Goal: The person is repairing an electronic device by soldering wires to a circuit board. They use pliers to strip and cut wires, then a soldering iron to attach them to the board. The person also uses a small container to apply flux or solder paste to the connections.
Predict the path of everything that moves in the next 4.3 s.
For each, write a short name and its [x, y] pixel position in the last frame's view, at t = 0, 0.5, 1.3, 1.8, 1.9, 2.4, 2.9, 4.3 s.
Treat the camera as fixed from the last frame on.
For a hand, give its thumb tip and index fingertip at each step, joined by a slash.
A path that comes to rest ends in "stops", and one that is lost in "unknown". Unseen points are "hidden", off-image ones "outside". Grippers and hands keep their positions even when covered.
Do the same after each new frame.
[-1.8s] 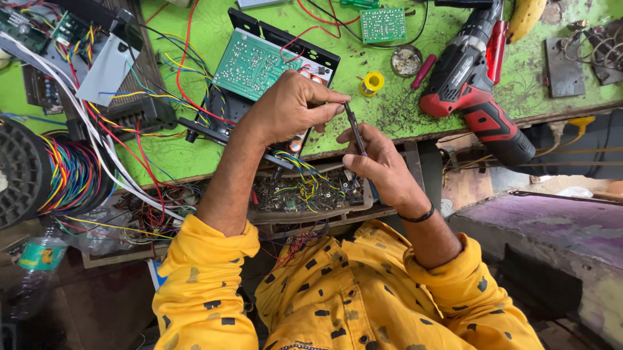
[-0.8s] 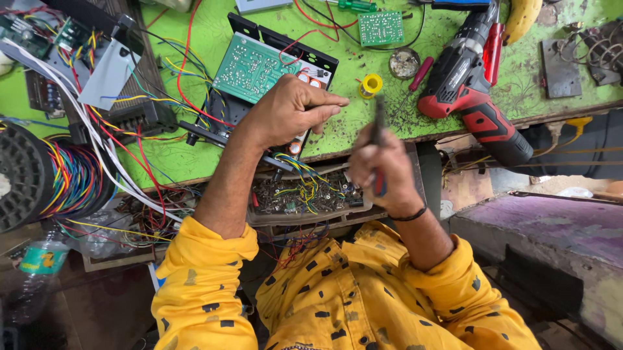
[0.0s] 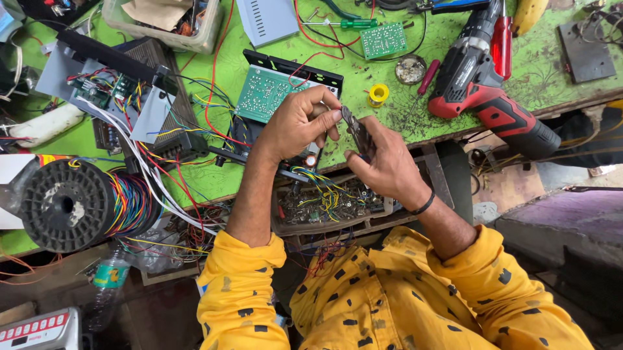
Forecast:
pliers with red and blue handles: [361, 138] [361, 138] [359, 134] [392, 128] [391, 127] [367, 135] [366, 133] [375, 12]
thin red wire lead: [329, 111] [329, 111] [332, 106] [331, 105] [331, 104] [336, 108] [335, 108] [310, 109]
left hand: [339, 115]/[337, 113] [340, 115]/[336, 115] [343, 112]/[337, 113] [342, 109]/[333, 109] [343, 110]/[334, 110] [347, 114]/[341, 114] [347, 112]/[340, 113] [316, 112]/[317, 105]
right hand: [347, 154]/[359, 132] [351, 150]/[359, 134] [357, 144]/[364, 138] [379, 134]/[374, 124] [379, 136]/[373, 121] [360, 150]/[364, 127] [362, 145]/[366, 139] [358, 34]/outside

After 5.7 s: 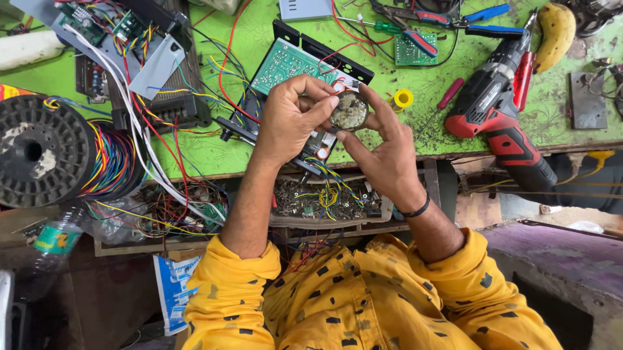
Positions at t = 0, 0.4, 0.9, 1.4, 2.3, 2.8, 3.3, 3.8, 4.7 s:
small round flux tin: [349, 111] [343, 113] [358, 107] [354, 101] [387, 102] [389, 117] stops
thin red wire lead: [327, 97] [326, 95] [329, 93] [329, 93] [329, 93] [343, 124] [305, 83] [320, 81] [318, 88]
left hand: [333, 101]/[328, 102] [332, 100]/[324, 102] [334, 98]/[330, 99] [334, 97]/[334, 104] [335, 97]/[332, 104] [342, 133]/[337, 128] [303, 84]/[299, 84] [320, 78]/[317, 79] [314, 94]/[315, 88]
right hand: [340, 137]/[363, 85] [334, 142]/[358, 88] [351, 134]/[374, 83] [349, 127]/[362, 79] [371, 121]/[404, 85] [346, 138]/[345, 123] [371, 125]/[373, 117] [310, 152]/[312, 118] [547, 219]/[557, 212]

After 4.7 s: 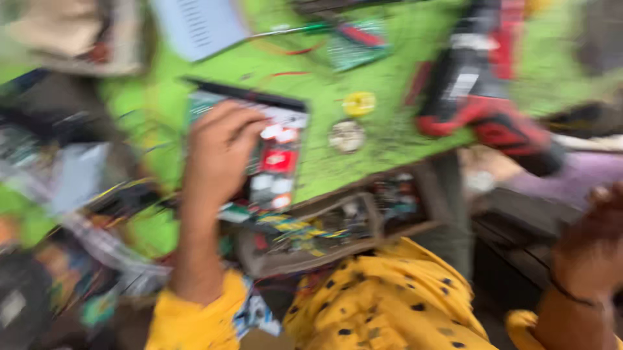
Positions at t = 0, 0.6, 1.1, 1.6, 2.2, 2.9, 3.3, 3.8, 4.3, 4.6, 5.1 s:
blue-handled soldering iron: hidden hidden hidden hidden [474, 161] [477, 161] [476, 159] [476, 157] [471, 165] [410, 163] [392, 165]
thin red wire lead: [263, 119] [266, 118] [268, 95] [266, 118] [267, 119] [267, 123] [266, 122] [267, 122] [268, 118] [277, 121] [278, 124]
left hand: [261, 127]/[261, 120] [266, 123]/[260, 116] [269, 97]/[267, 93] [263, 121]/[260, 116] [269, 121]/[263, 122] [271, 123]/[263, 122] [272, 121]/[263, 120] [271, 125]/[264, 124] [269, 119]/[265, 114] [276, 126]/[273, 120] [275, 129]/[273, 122]

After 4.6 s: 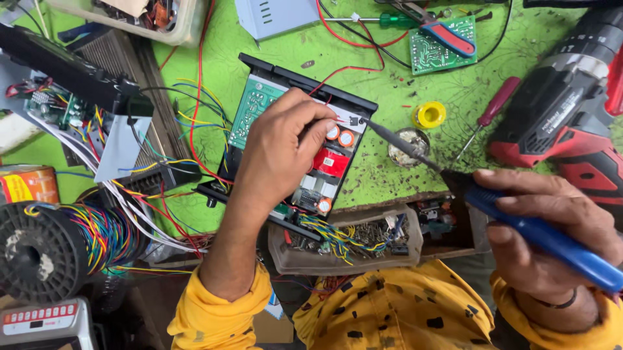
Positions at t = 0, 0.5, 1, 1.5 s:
blue-handled soldering iron: [477, 192] [458, 191] [453, 186] [452, 187]
right hand: [495, 215]/[516, 202] [477, 208]/[489, 193] [473, 202]/[483, 187] [472, 202]/[485, 186]

